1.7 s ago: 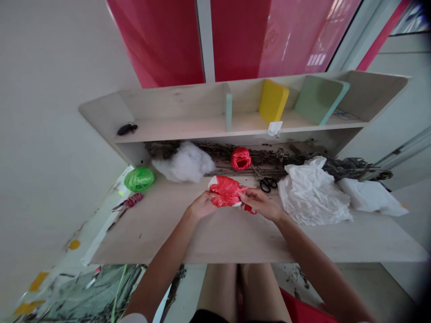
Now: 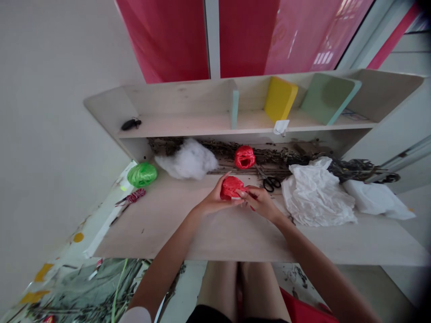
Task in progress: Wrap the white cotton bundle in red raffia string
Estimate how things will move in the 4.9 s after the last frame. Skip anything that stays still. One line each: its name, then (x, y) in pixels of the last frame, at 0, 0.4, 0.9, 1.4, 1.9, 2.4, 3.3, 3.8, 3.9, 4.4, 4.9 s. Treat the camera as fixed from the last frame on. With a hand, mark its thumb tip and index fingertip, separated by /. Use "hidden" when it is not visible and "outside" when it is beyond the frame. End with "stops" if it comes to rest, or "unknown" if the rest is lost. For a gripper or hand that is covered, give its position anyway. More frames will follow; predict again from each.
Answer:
white cotton bundle wrapped in red raffia: (232, 188) (227, 183) (225, 182) (217, 177) (214, 175) (215, 175) (201, 171) (202, 172) (208, 174) (226, 182) (226, 181)
left hand: (239, 202)/(232, 172) (234, 188)/(228, 172) (232, 186)/(224, 171) (225, 178)/(217, 170) (222, 176)/(210, 166) (222, 176)/(212, 167) (206, 168)/(197, 165) (206, 168)/(200, 164) (212, 171)/(206, 167) (233, 185)/(225, 174) (232, 184)/(224, 173)
right hand: (239, 193)/(243, 203) (241, 192)/(243, 196) (243, 190)/(245, 203) (246, 187)/(250, 199) (256, 176)/(256, 185) (244, 192)/(240, 183) (267, 171)/(265, 173) (283, 167)/(284, 164) (269, 172)/(267, 167) (245, 186)/(245, 190) (244, 187)/(244, 187)

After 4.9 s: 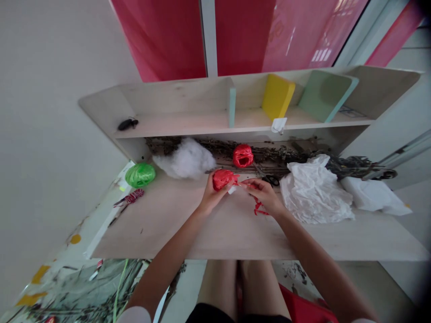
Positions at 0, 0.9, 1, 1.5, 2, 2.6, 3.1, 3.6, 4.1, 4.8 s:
white cotton bundle wrapped in red raffia: (224, 180) (226, 181) (228, 181) (232, 187) (234, 188) (233, 188) (233, 189) (234, 190) (237, 192) (235, 189)
left hand: (230, 183)/(222, 172) (233, 184)/(225, 173) (233, 184)/(227, 173) (241, 199)/(236, 179) (234, 196)/(237, 179) (232, 190)/(234, 179) (239, 192)/(238, 182) (237, 194)/(238, 178) (240, 198)/(242, 181) (240, 192)/(237, 176)
right hand: (242, 186)/(242, 186) (245, 183)/(246, 191) (244, 183)/(245, 191) (240, 186)/(244, 196) (240, 187)/(247, 196) (239, 188)/(246, 197) (242, 185)/(245, 197) (242, 187)/(246, 198) (246, 186)/(249, 195) (246, 182)/(251, 193)

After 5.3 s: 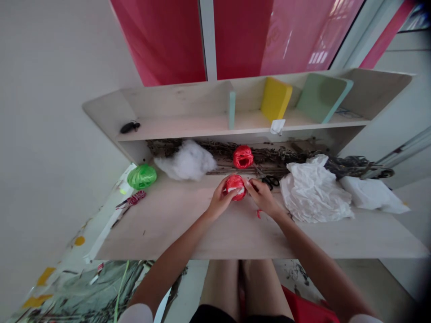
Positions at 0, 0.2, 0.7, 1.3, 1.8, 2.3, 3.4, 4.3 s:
white cotton bundle wrapped in red raffia: (235, 188) (235, 190) (227, 185) (226, 186) (227, 188) (226, 188) (230, 187) (232, 188)
left hand: (239, 188)/(236, 175) (240, 191)/(235, 179) (228, 178)/(224, 177) (227, 179)/(224, 177) (227, 179)/(226, 179) unknown

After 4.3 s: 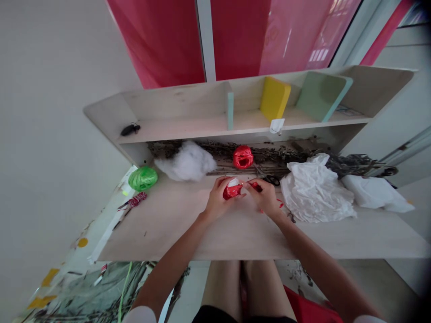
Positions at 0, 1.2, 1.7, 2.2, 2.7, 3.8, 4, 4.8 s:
left hand: (243, 196)/(235, 179) (227, 181)/(225, 174) (230, 183)/(228, 177) (229, 182)/(226, 175) (230, 183)/(228, 176) (234, 187)/(232, 179) (235, 188)/(234, 180) (237, 192)/(235, 187)
right hand: (243, 183)/(244, 189) (247, 182)/(245, 189) (243, 185)/(244, 186) (249, 180)/(252, 193) (245, 186)/(244, 197) (244, 186)/(244, 197) (242, 193)/(244, 203) (247, 189)/(250, 195)

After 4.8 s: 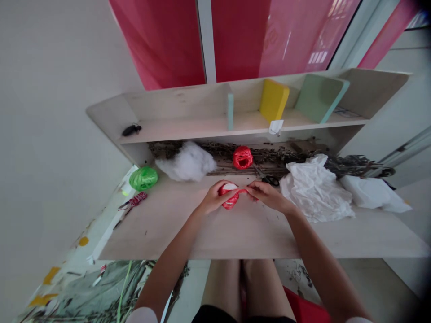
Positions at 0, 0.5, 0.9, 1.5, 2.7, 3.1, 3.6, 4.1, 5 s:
white cotton bundle wrapped in red raffia: (229, 195) (227, 191) (228, 189) (219, 185) (217, 185) (222, 186) (235, 189) (231, 193) (226, 199)
left hand: (237, 192)/(235, 187) (233, 187)/(230, 182) (229, 185)/(228, 180) (218, 181)/(223, 175) (222, 182)/(220, 176) (225, 184)/(225, 175) (240, 198)/(235, 177) (238, 204)/(235, 186) (231, 203)/(231, 193)
right hand: (246, 189)/(250, 195) (246, 189)/(249, 194) (242, 191)/(244, 194) (238, 189)/(241, 194) (243, 184)/(243, 185) (238, 191)/(242, 193) (247, 181)/(251, 187) (242, 187)/(243, 189) (248, 189)/(253, 196)

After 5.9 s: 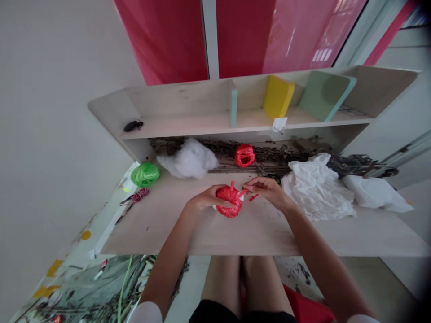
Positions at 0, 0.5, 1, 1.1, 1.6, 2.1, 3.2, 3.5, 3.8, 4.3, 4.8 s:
white cotton bundle wrapped in red raffia: (229, 201) (227, 196) (225, 196) (226, 196) (224, 193) (226, 199) (227, 191) (228, 188) (230, 189) (231, 189) (234, 190)
left hand: (233, 207)/(234, 196) (231, 203)/(232, 190) (229, 203)/(230, 190) (229, 202)/(231, 190) (228, 200)/(229, 188) (231, 205)/(231, 193) (234, 194)/(231, 183) (237, 194)/(230, 181) (239, 198)/(232, 184) stops
right hand: (248, 188)/(247, 187) (250, 184)/(251, 187) (248, 188)/(248, 195) (249, 189)/(247, 192) (249, 191)/(248, 197) (247, 184)/(246, 188) (258, 174)/(263, 177) (246, 181)/(247, 193) (242, 185)/(248, 192) (244, 184)/(242, 188) (245, 182)/(247, 188)

